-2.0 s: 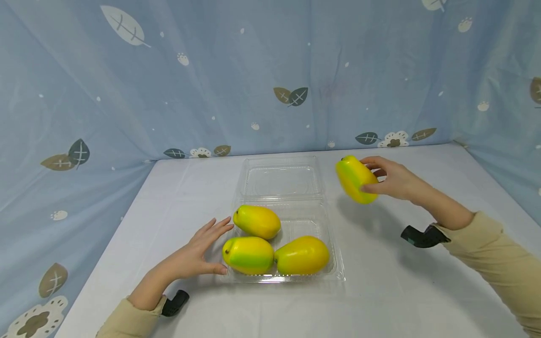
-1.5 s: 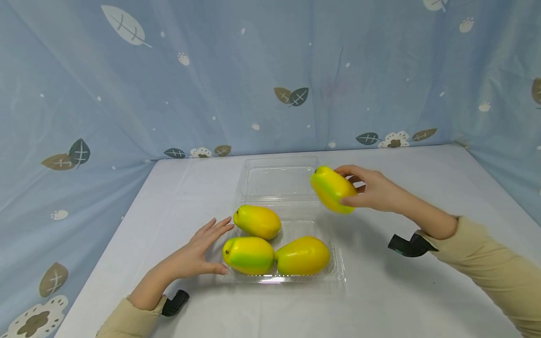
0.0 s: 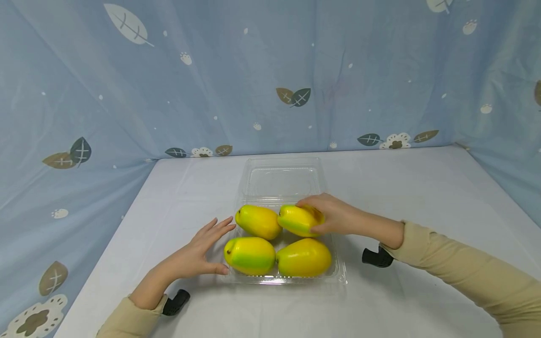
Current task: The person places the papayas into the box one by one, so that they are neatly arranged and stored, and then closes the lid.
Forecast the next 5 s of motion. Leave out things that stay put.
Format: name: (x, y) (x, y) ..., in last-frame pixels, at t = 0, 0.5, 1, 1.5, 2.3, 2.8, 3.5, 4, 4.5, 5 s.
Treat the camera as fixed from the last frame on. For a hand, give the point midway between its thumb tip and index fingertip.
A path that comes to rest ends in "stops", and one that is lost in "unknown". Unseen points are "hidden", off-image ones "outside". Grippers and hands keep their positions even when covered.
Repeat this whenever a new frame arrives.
right hand: (302, 221) (303, 222) (304, 222) (320, 212) (333, 227) (333, 229) (297, 258) (287, 262) (288, 260) (295, 247)

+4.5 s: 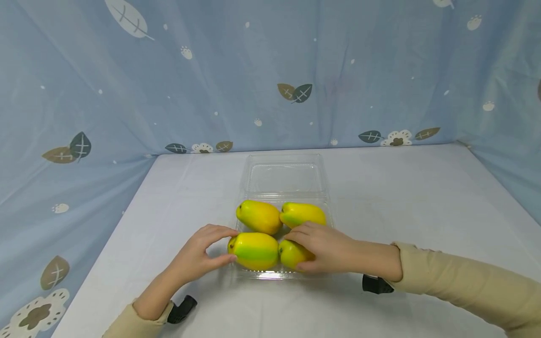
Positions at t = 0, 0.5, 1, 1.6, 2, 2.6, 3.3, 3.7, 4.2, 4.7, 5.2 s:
clear plastic clamshell box: (286, 220) (286, 220) (286, 220) (284, 219) (285, 219) (285, 210) (284, 208) (284, 214) (284, 223) (284, 234) (283, 237)
left hand: (235, 248) (233, 244) (223, 185) (240, 181) (241, 180) (235, 170) (228, 161) (222, 162) (210, 172) (210, 211) (214, 244)
right hand: (289, 256) (296, 243) (331, 174) (326, 179) (326, 178) (331, 159) (336, 150) (342, 149) (350, 170) (352, 207) (348, 246)

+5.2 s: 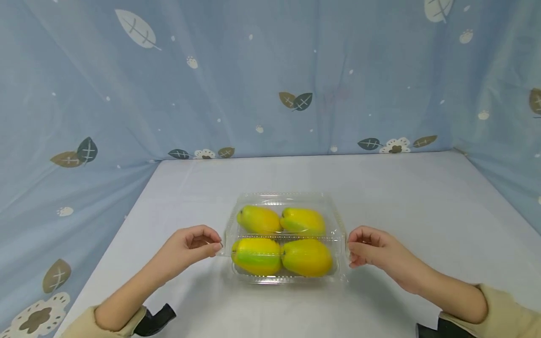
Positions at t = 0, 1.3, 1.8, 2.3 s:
clear plastic clamshell box: (284, 239) (285, 241) (290, 230) hidden
yellow-green papaya: (303, 223) (303, 223) (308, 213) hidden
yellow-green papaya: (307, 257) (307, 257) (312, 244) hidden
yellow-green papaya: (257, 256) (257, 256) (265, 244) hidden
left hand: (217, 247) (230, 284) (236, 269) unknown
right hand: (348, 249) (340, 280) (343, 270) unknown

